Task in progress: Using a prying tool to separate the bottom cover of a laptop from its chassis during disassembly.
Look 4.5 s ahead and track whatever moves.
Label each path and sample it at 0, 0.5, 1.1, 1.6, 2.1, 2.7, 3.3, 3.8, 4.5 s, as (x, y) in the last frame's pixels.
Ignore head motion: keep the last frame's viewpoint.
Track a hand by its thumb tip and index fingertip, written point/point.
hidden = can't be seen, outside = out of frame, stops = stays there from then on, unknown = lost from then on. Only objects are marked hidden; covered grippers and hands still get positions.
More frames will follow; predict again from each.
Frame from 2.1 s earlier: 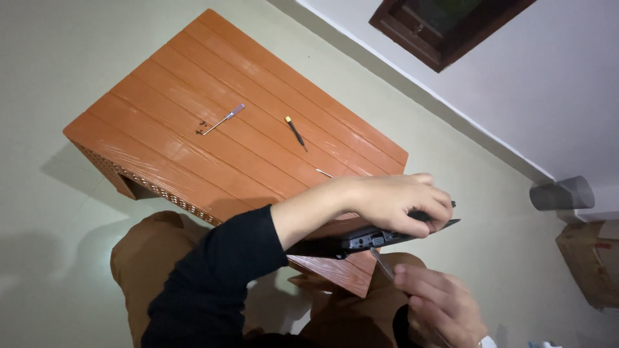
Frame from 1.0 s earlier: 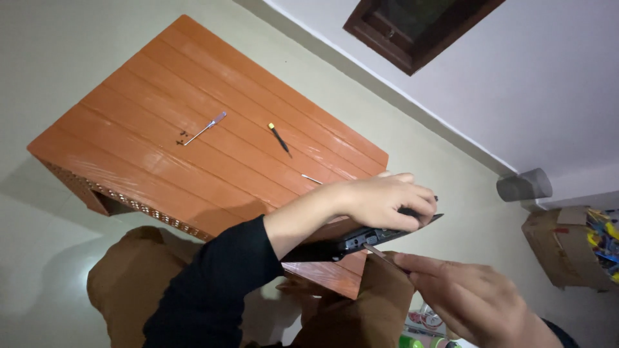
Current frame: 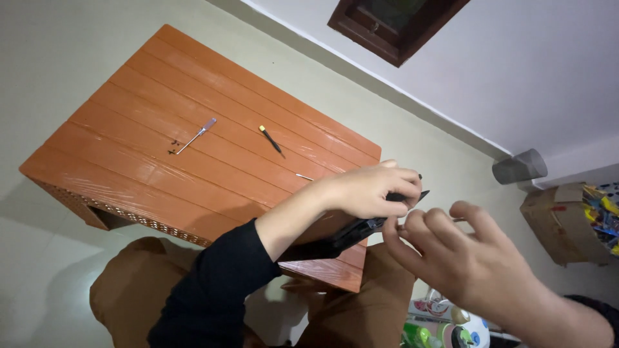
left hand: (400, 209)/(402, 212) (398, 207)/(404, 211) (388, 214)/(410, 202) (386, 219)/(410, 207) (385, 213)/(405, 206) (394, 203)/(408, 195) (385, 200)/(400, 202) (390, 199)/(393, 201) (390, 198)/(400, 193)
right hand: (429, 227)/(392, 217) (413, 220)/(392, 209) (384, 226)/(383, 222) (383, 222)/(389, 227) (384, 218)/(390, 228) (384, 215)/(394, 224) (408, 204)/(386, 208) (391, 212)/(376, 216) (372, 220)/(382, 230)

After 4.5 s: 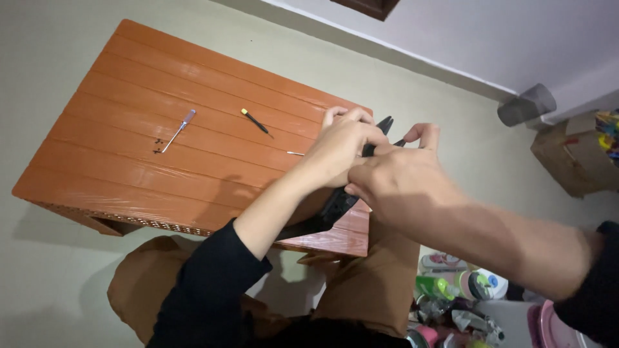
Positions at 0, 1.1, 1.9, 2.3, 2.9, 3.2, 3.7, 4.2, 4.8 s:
black laptop: (331, 198) (333, 198) (332, 203) (339, 201) (340, 199) (333, 199) (324, 199) (316, 194) (310, 189)
flat metal prying tool: hidden hidden hidden hidden (373, 205) hidden hidden hidden (336, 204)
left hand: (374, 160)/(384, 154) (368, 153)/(373, 148) (371, 156)/(373, 149) (380, 154)/(385, 146) (382, 151)/(382, 158) (376, 152)/(377, 159) (369, 151)/(371, 156) (355, 145)/(356, 153) (344, 142)/(347, 150)
right hand: (356, 187)/(368, 195) (375, 167)/(360, 187) (371, 187)/(363, 192) (385, 188)/(380, 198) (388, 191)/(393, 215) (377, 200)/(382, 212) (374, 212)/(366, 190) (364, 191)/(339, 187) (365, 178)/(336, 184)

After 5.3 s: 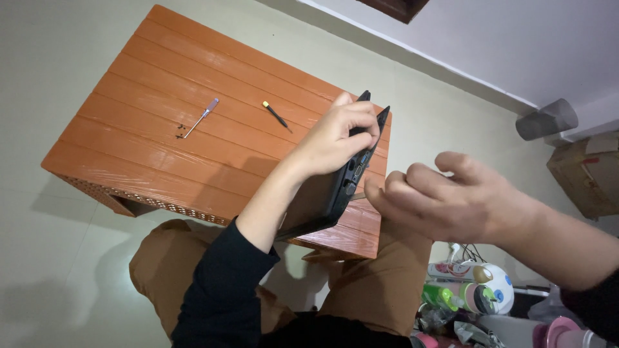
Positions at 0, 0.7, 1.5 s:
black laptop: (333, 184) (328, 185) (326, 196)
flat metal prying tool: (366, 195) (413, 167) hidden
right hand: (393, 177)/(369, 176) (395, 168)/(370, 159) (347, 189)/(360, 189)

